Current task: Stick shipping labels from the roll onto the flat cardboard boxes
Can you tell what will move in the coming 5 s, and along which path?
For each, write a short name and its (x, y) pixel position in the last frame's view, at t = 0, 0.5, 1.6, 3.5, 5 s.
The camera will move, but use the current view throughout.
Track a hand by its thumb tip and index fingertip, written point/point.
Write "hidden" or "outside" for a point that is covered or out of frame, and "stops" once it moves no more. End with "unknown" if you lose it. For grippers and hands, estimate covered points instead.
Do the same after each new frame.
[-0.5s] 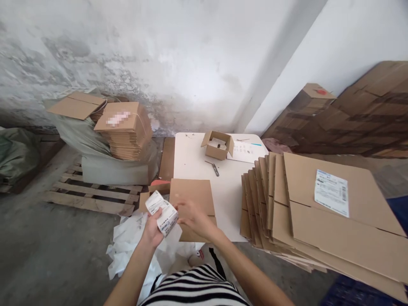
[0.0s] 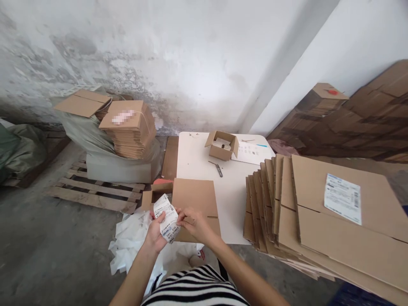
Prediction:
strip of shipping labels: (166, 218) (161, 229) (176, 211) (180, 212) (166, 223)
left hand: (166, 212)/(172, 208) (161, 219)/(162, 217) (185, 221)/(185, 213) (186, 229)/(189, 223) (168, 221)/(169, 219)
right hand: (178, 223)/(178, 224) (193, 199)/(197, 188) (187, 210)/(187, 199) (201, 223)/(202, 205) (191, 207)/(196, 192)

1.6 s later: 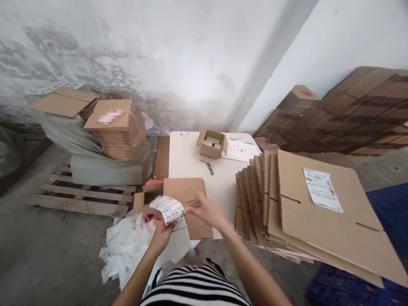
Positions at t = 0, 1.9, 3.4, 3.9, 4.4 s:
strip of shipping labels: (169, 212) (173, 212) (159, 225) (160, 227) (169, 215)
flat cardboard box: hidden (187, 209) (187, 209) (204, 206) (319, 205)
left hand: (178, 222)/(178, 214) (180, 229)/(183, 224) (162, 223)/(162, 220) (159, 222)/(161, 218) (172, 234)/(173, 227)
right hand: (180, 210)/(180, 199) (195, 222)/(195, 204) (184, 207)/(189, 191) (223, 211)/(227, 204) unknown

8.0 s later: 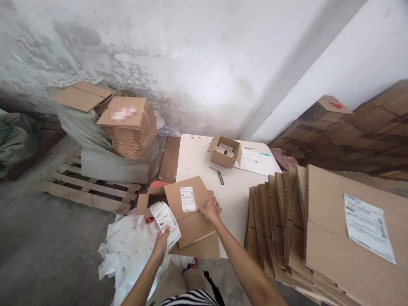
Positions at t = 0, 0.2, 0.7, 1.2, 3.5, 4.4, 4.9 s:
strip of shipping labels: (166, 223) (166, 225) (162, 219) (181, 220) (184, 227) (172, 233) (167, 235)
flat cardboard box: (191, 210) (197, 215) (197, 215) (381, 239) hidden hidden hidden
flat cardboard box: hidden hidden hidden hidden (199, 221) (199, 221) (209, 221)
left hand: (169, 225)/(171, 222) (168, 222)/(171, 220) (163, 217)/(163, 211) (186, 234)/(187, 225) (187, 241)/(190, 233) unknown
right hand: (198, 207)/(210, 196) (203, 211)/(207, 209) (232, 214)/(233, 209) (215, 229)/(216, 218) (212, 231)/(217, 207) (192, 212)/(195, 199) (228, 223)/(233, 216)

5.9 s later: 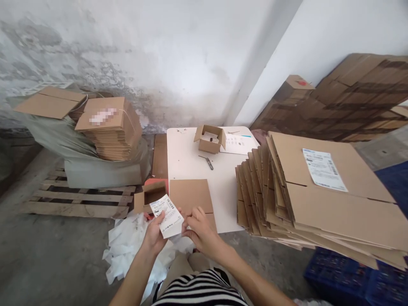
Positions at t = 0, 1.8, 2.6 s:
strip of shipping labels: (168, 216) (175, 222) hidden
white shipping label: hidden (173, 217) (197, 185)
left hand: (166, 211)/(173, 206) (172, 214)/(180, 213) (144, 279)/(148, 264)
right hand: (186, 229)/(185, 235) (225, 238)/(221, 204) (207, 179)/(200, 180)

